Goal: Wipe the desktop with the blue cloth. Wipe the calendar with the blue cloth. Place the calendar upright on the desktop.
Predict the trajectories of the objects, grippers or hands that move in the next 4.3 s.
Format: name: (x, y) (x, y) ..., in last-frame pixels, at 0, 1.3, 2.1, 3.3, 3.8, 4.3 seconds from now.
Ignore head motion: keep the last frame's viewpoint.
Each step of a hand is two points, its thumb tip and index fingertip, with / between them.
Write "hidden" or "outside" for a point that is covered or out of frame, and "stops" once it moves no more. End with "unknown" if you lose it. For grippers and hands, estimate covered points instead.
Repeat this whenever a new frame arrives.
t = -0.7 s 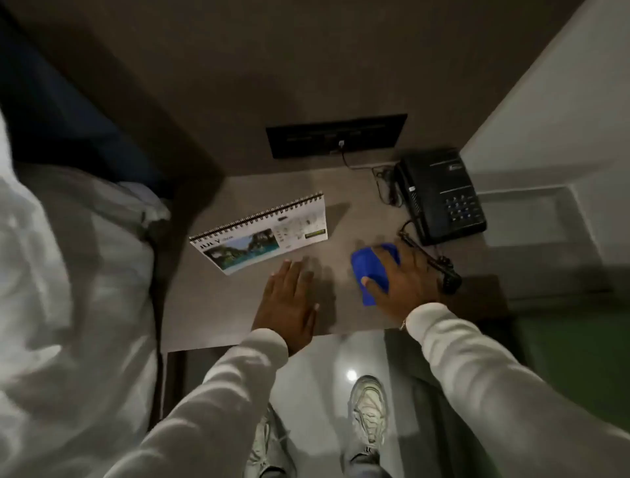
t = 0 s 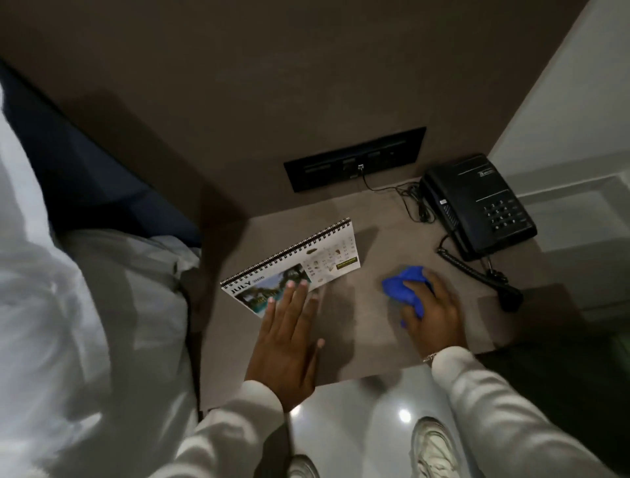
blue cloth: (406, 289) (329, 271) (315, 282) (277, 311) (406, 292) (420, 303)
spiral-bound desk calendar: (297, 268) (302, 271) (310, 270) (307, 271) (299, 274) (292, 272)
left hand: (322, 339)/(316, 294) (296, 299)/(308, 227) (296, 297)/(312, 230) (292, 298)/(310, 233) (272, 271)/(264, 216) (219, 286)/(242, 296)
right hand: (411, 315)/(410, 288) (316, 274)/(334, 253) (298, 291)/(316, 268) (264, 314)/(286, 287) (412, 318)/(412, 285) (353, 263)/(373, 222)

